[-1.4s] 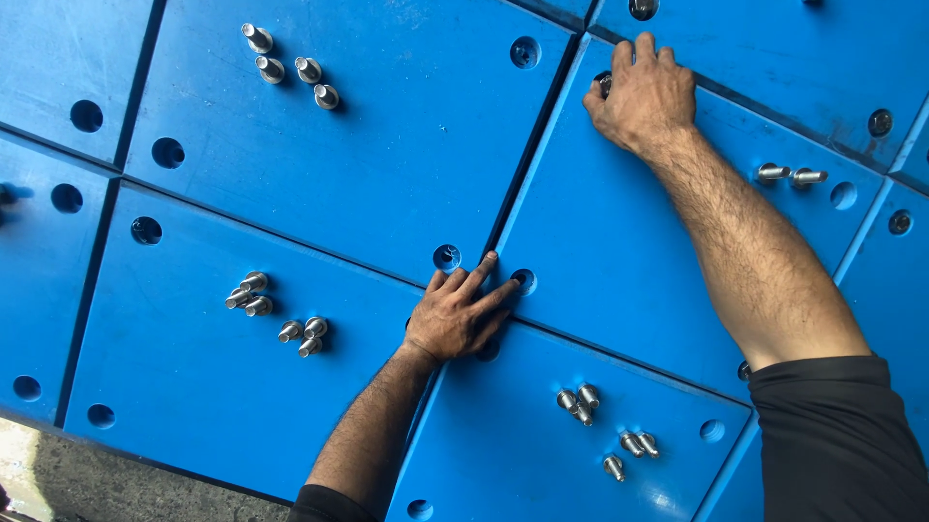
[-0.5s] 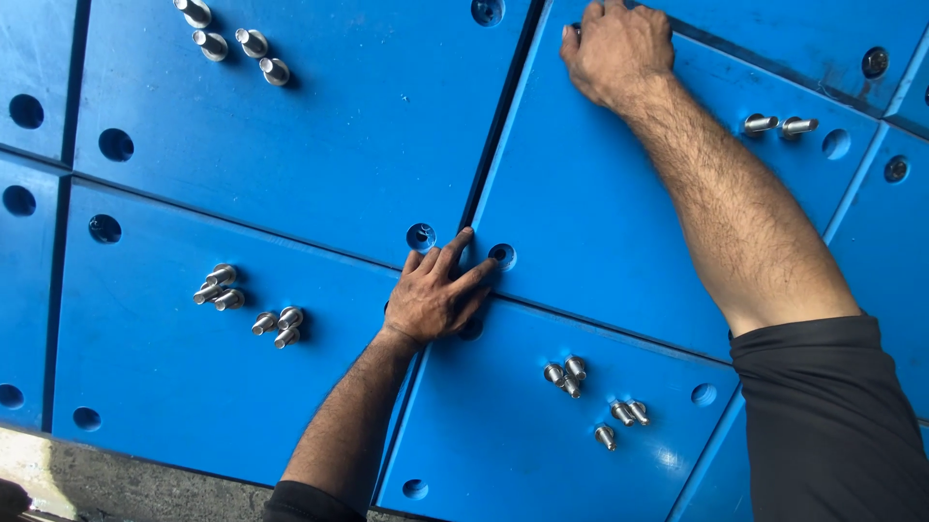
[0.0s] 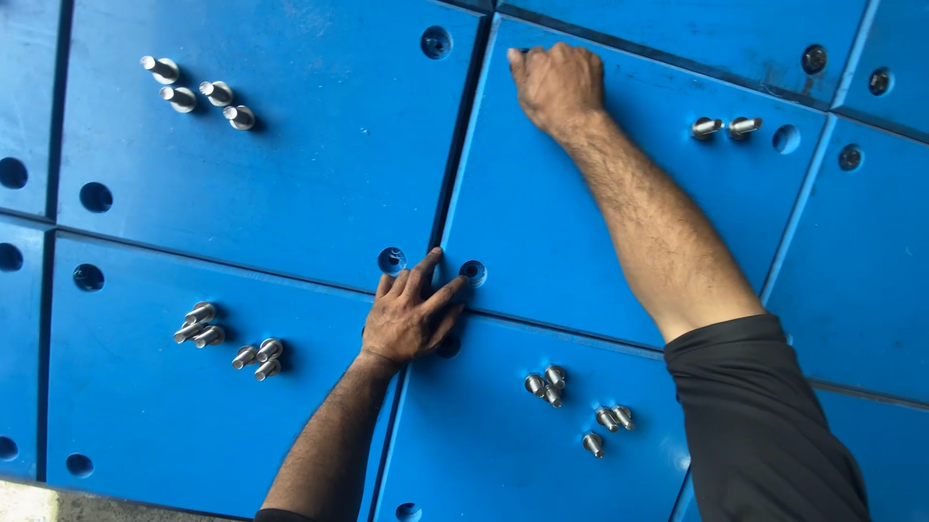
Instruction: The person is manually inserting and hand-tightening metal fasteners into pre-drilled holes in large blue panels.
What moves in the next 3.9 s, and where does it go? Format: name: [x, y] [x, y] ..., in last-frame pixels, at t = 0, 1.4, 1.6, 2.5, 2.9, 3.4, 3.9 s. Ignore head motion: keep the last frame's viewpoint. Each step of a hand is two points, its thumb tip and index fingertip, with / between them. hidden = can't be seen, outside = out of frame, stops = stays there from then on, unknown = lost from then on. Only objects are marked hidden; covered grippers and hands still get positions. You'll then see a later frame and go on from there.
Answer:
silver hex bolt: [745, 126] [789, 135] [788, 137] [780, 137] [777, 137] [782, 130] hidden
left hand: [458, 311]/[464, 278] [468, 310]/[478, 276] stops
right hand: [511, 61]/[544, 75] [799, 146]/[809, 126] [807, 149]/[811, 128] [797, 128]/[819, 149] [801, 137]/[825, 134] [802, 135]/[825, 142] [804, 128]/[830, 154]

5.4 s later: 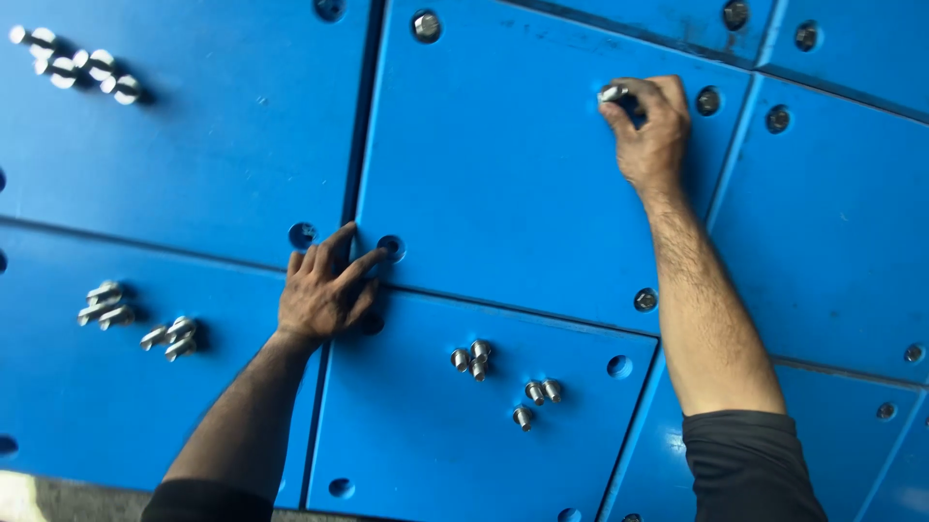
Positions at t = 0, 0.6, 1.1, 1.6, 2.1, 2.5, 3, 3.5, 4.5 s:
silver hex bolt: [614, 96] [357, 258] [339, 265] [338, 263] [352, 262] stops
left hand: [372, 288]/[381, 250] [345, 296]/[334, 250] [340, 301]/[331, 256] [337, 304]/[325, 256] [336, 304]/[318, 254] [334, 302]/[318, 255] [335, 303]/[321, 252] stops
right hand: [598, 111]/[612, 92] [361, 263]/[352, 244] [349, 275]/[345, 258] [345, 274]/[350, 255] [344, 265]/[376, 265] [344, 261]/[375, 261] [342, 268]/[371, 262] [338, 266]/[375, 262] [344, 262]/[375, 254]

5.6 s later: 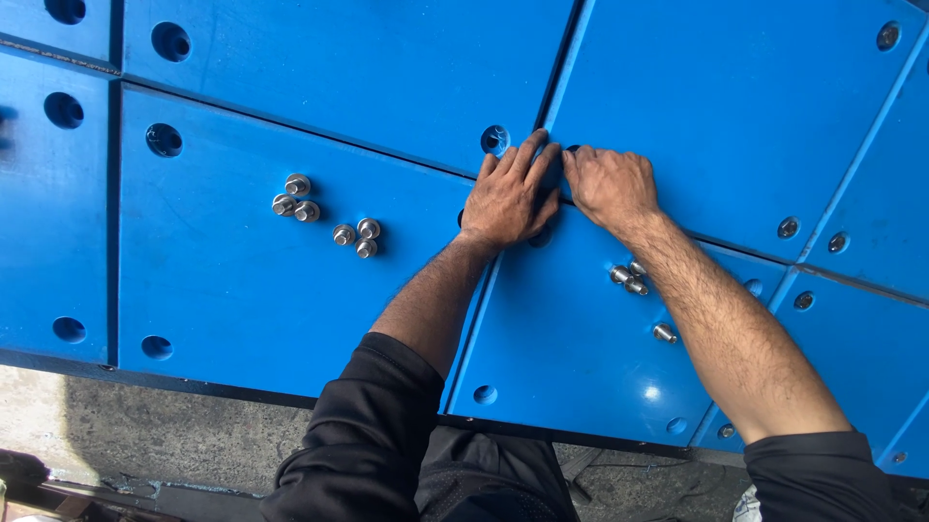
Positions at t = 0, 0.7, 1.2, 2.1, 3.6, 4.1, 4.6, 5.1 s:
silver hex bolt: [620, 274] [611, 293] [579, 303] [593, 289] stops
silver hex bolt: [637, 287] [624, 302] [624, 306] [636, 292] stops
left hand: [556, 197]/[552, 145] [606, 307]/[611, 281] [575, 312]/[575, 295] [485, 423]/[505, 372] [489, 417]/[485, 400] [471, 404]/[489, 403] [490, 421]/[489, 403] [501, 429]/[492, 408]
right hand: [563, 159]/[589, 172] [615, 315]/[632, 302] [618, 308]/[632, 300] [756, 281]/[785, 290] [768, 277]/[801, 286] [768, 277]/[794, 285] [772, 281]/[797, 289] [770, 280]/[803, 288]

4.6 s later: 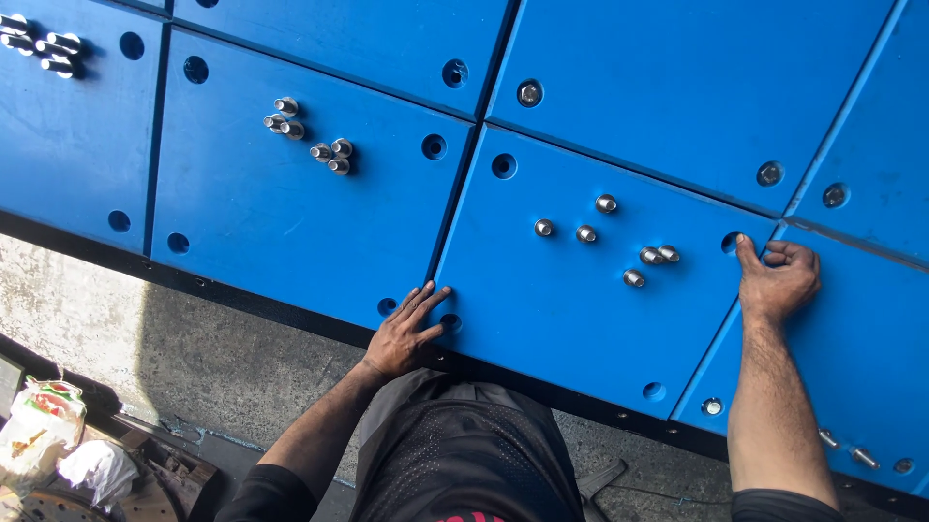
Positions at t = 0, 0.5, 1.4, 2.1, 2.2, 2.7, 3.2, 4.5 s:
silver hex bolt: [668, 254] [668, 254] [668, 254] [668, 254] [668, 254] [668, 254] [668, 244] [732, 237]
left hand: [443, 352]/[443, 333] [449, 356]/[442, 333] [443, 346]/[455, 321] stops
right hand: [742, 247]/[767, 254] [738, 243]/[771, 250] [726, 237]/[760, 246] [731, 242]/[762, 248] [731, 243]/[763, 249] [732, 236]/[761, 244] [656, 260]/[676, 239] [726, 246]/[743, 231]

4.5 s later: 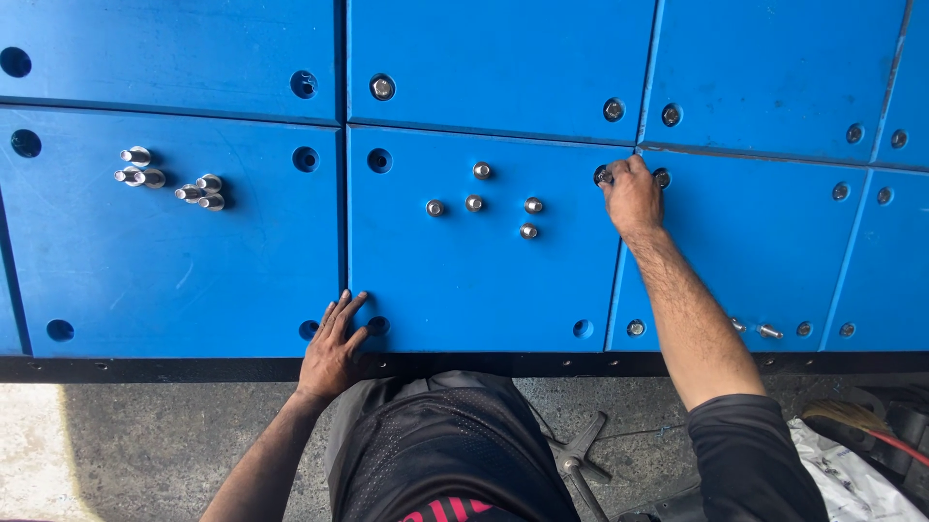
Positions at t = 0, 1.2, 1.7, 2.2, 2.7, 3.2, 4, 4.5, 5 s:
silver hex bolt: [434, 207] [351, 207] [343, 212] [335, 172] hidden hidden [366, 159] [370, 167] [369, 153]
silver hex bolt: [605, 177] hidden [598, 178] [596, 173] [594, 167] [595, 171] [597, 169] [597, 177] [601, 136]
left hand: [380, 362]/[374, 331] [361, 210]/[352, 203] [356, 211]/[346, 206] [341, 171]/[333, 165] [352, 158]/[351, 156] [351, 162]/[353, 162] [354, 170]/[357, 165] [365, 177]/[369, 178] [343, 155]/[348, 140]
right hand: [602, 187]/[613, 169] [587, 180]/[612, 179] [587, 178]/[610, 176] [592, 170]/[614, 181] [590, 171]/[612, 186] [595, 174]/[611, 182] [600, 171]/[611, 183] [600, 180]/[610, 193] [603, 220]/[612, 233]

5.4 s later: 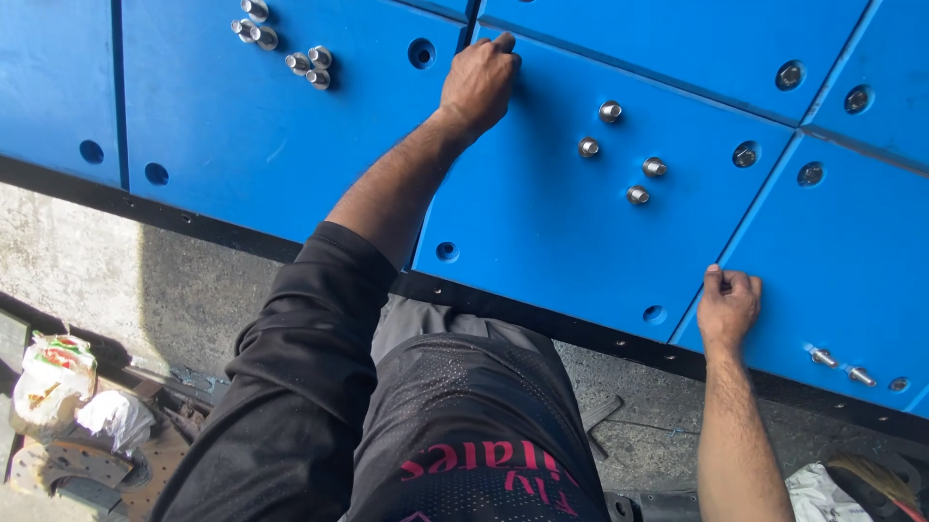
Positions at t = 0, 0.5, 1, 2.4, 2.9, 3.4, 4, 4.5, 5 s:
silver hex bolt: [523, 83] [527, 67] [551, 67] [565, 62] stops
silver hex bolt: [637, 194] [637, 194] [637, 194] [776, 345] [795, 347] [797, 341] [776, 332] [732, 314] [712, 310]
left hand: [494, 74]/[501, 75] [517, 68]/[523, 66] [545, 74]/[554, 50] [600, 160]/[617, 143] [623, 317]/[673, 289] [617, 313]/[669, 288] [621, 310]/[667, 281] [518, 283]/[530, 258] [480, 263]/[489, 220]
right hand: [715, 269]/[714, 285] [692, 295]/[691, 311] [676, 304]/[685, 306] [697, 326]/[716, 321] [703, 321]/[723, 314] [700, 315]/[720, 309] [695, 308]/[710, 304] [689, 301]/[711, 307] [699, 305]/[717, 311]

